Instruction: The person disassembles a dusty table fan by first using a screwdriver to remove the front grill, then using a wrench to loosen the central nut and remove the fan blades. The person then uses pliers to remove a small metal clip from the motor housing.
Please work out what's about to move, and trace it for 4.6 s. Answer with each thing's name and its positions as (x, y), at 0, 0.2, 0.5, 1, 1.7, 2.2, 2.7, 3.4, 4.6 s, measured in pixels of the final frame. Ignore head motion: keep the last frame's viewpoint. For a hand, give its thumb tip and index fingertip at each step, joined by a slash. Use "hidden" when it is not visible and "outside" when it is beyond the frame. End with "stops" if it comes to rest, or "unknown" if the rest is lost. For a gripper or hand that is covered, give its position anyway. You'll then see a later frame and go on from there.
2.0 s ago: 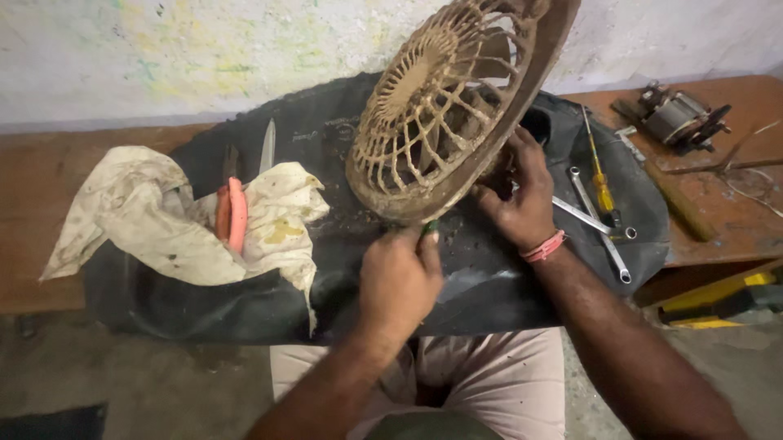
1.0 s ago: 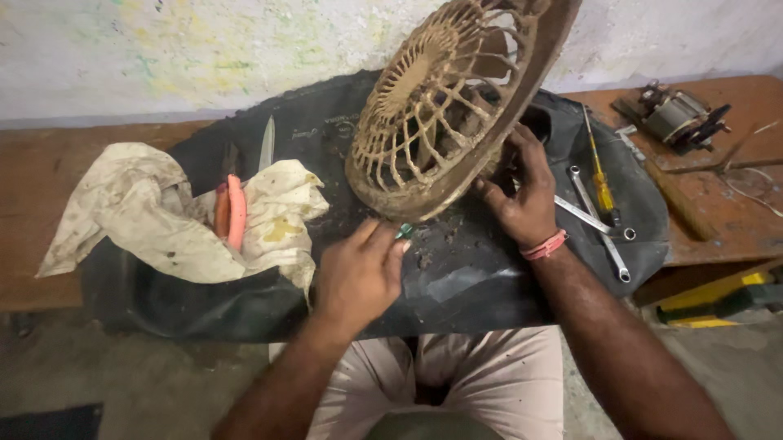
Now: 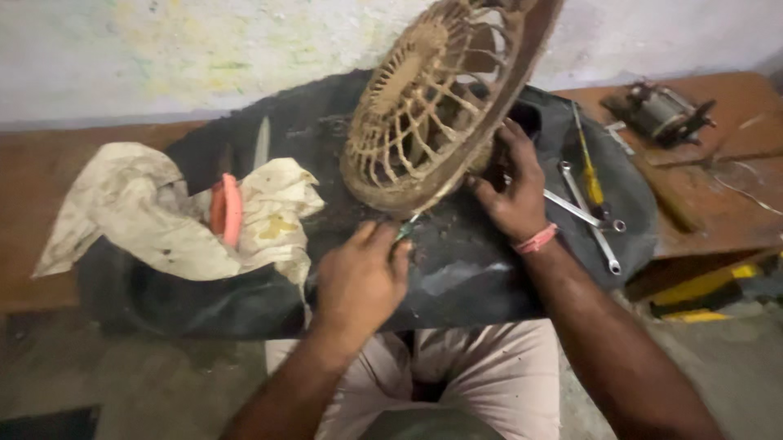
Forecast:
dusty brown fan with grill: (443, 100) (389, 94) (376, 143) (394, 175) (395, 171) (402, 146) (414, 132) (420, 122) (414, 129)
green-handled screwdriver: (405, 229) (356, 209) (364, 242) (377, 298) (339, 315) (360, 293) (378, 273) hidden (373, 271)
left hand: (409, 243)/(400, 229) (365, 229)/(354, 222) (357, 286)/(352, 270) (381, 306)/(373, 288) (338, 329)/(333, 303) (352, 283)/(353, 292) (379, 283)/(368, 283) (379, 316)/(375, 282) (376, 303)/(366, 275)
right hand: (474, 179)/(498, 124) (421, 170)/(442, 116) (397, 213)/(424, 166) (422, 254)/(445, 204) (425, 255)/(444, 206) (422, 233)/(453, 176) (445, 228)/(469, 169) (454, 218)/(475, 157) (451, 217)/(471, 163)

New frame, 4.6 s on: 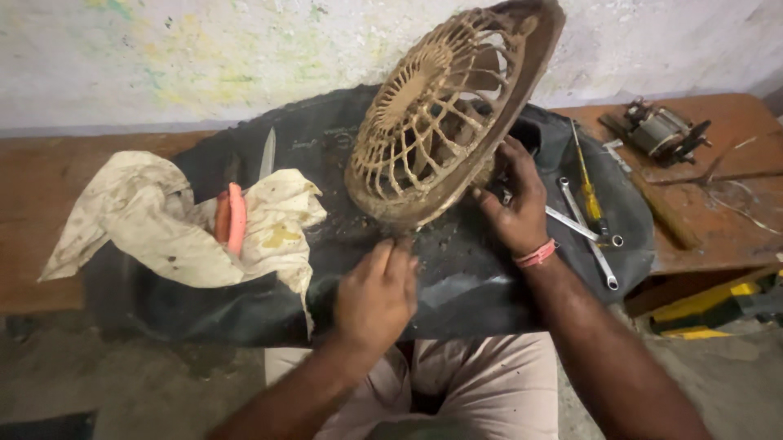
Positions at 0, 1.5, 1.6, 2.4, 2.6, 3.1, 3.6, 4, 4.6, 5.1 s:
green-handled screwdriver: (412, 233) (408, 229) (411, 228) (418, 232) (420, 233) (411, 236) (402, 240) (395, 243) hidden hidden
left hand: (414, 261)/(406, 237) (405, 267)/(411, 236) (407, 269)/(412, 236) (424, 273)/(425, 256) (408, 275)/(417, 247) (403, 252)/(403, 240) (396, 262)/(397, 239) (391, 262)/(393, 234) (403, 272)/(408, 242) (411, 273)/(409, 260)

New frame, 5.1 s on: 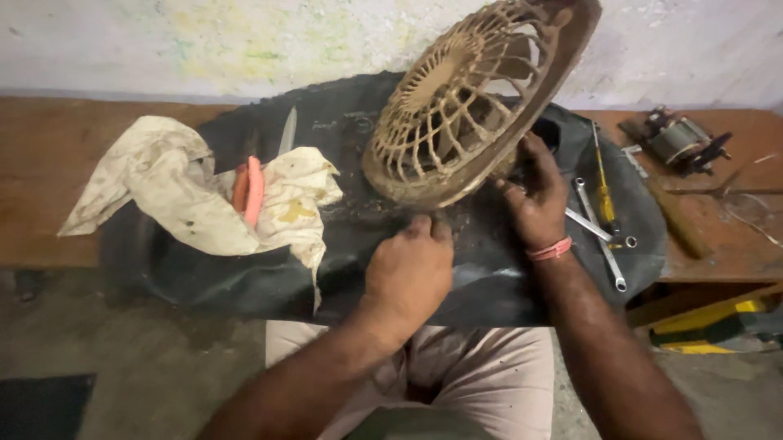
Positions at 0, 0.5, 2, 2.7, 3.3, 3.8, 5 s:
green-handled screwdriver: hidden hidden hidden hidden (340, 251) (280, 171) (278, 165)
silver offset ring spanner: (593, 226) (593, 226) (593, 226) (593, 226) (593, 226) hidden (584, 194)
left hand: (438, 253)/(435, 240) (432, 236)/(432, 221) (428, 238)/(430, 219) (458, 237)/(456, 216) (324, 267)/(331, 248) (276, 177)/(269, 161) (437, 284)/(441, 265)
right hand: (498, 183)/(522, 135) (504, 179)/(524, 131) (507, 178)/(526, 131) (503, 182)/(526, 133) (510, 182)/(528, 134) (503, 192)/(505, 179) (597, 219)/(610, 211)

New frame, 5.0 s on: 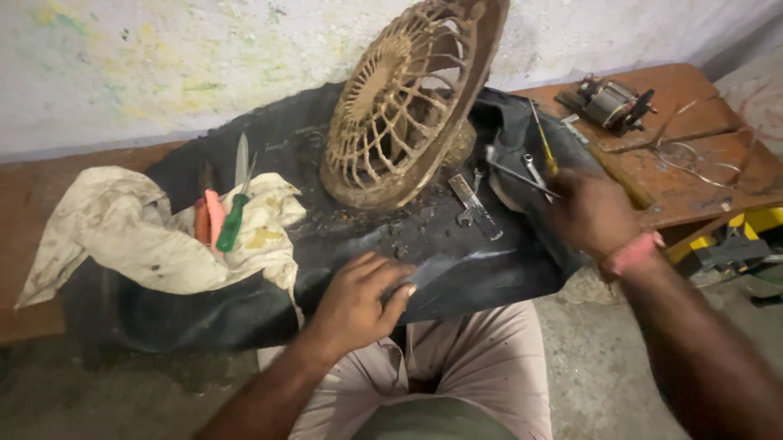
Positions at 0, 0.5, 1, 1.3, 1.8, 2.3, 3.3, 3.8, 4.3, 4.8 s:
dusty brown fan with grill: (414, 104) (414, 104) (412, 98) (393, 101) (399, 94) (382, 102) (380, 112) (373, 111) stops
silver offset ring spanner: (529, 181) (440, 275) (392, 258) (380, 260) (397, 210) (379, 223) (391, 221) (390, 207) (414, 185) (414, 181)
left hand: (409, 289)/(410, 271) (434, 246)/(431, 218) (394, 224)/(389, 203) (386, 201)/(377, 178) (404, 168)/(398, 139) (394, 176)/(394, 159) (406, 171)/(403, 158) (413, 164)/(408, 134) (440, 157)/(425, 121) (442, 156)/(428, 128)
right hand: (544, 201)/(555, 191) (445, 303)/(439, 272) (406, 187)/(404, 157) (402, 154)/(397, 126) (473, 92)/(460, 90) (430, 179)/(447, 148) (430, 183)/(443, 148) (429, 196)/(439, 145) (460, 187)/(469, 152) (463, 229)/(471, 221)

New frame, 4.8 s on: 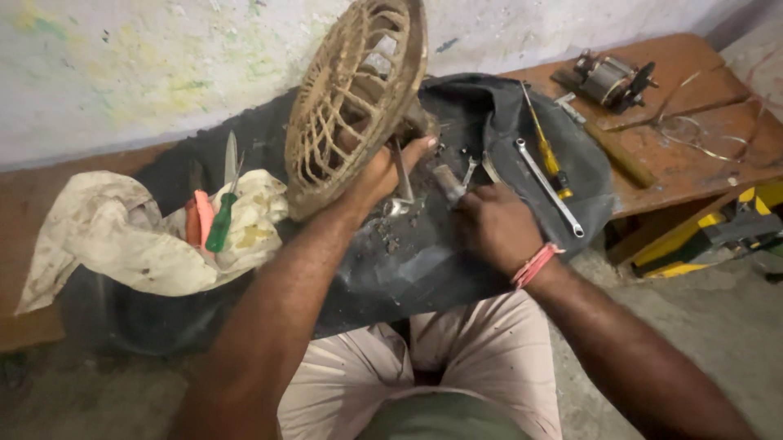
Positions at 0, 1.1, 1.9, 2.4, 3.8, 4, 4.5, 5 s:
silver offset ring spanner: (403, 171) (372, 185) (371, 177) (370, 175) (373, 172) stops
small open-ended wrench: (469, 172) hidden (479, 131) (456, 102) (456, 146) (457, 131) (453, 112) (412, 158)
small clear plastic case: (451, 187) (431, 192) stops
left hand: (431, 143)/(415, 116) (396, 149)/(391, 126) (399, 140)/(392, 125) (400, 139)/(392, 123) (401, 139)/(401, 127) (399, 138)/(397, 125) (399, 138)/(402, 129) (401, 135)/(406, 123)
right hand: (456, 218)/(465, 209) (460, 167)/(459, 152) (468, 127)/(463, 131) (452, 90)/(444, 104) (472, 165)/(455, 138) (462, 139)/(459, 132) (448, 100)/(443, 110) (406, 201)/(405, 189)

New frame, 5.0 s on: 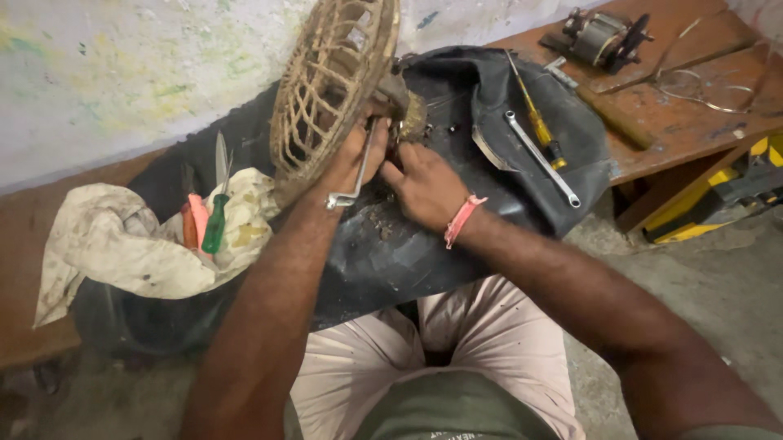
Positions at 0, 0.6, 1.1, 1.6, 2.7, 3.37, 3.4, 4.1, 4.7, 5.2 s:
small open-ended wrench: (398, 143) (437, 94) (426, 90) (395, 170) (397, 142) (438, 94) (437, 94) (447, 99) (456, 105) (415, 103)
right hand: (396, 187)/(393, 176) (445, 76)/(431, 94) (420, 77)/(418, 86) (391, 202)/(387, 190) (399, 182)/(389, 166) (440, 78)/(431, 95) (437, 78)/(430, 95) (399, 162)/(400, 155) (452, 97)/(442, 106) (420, 77)/(415, 92)

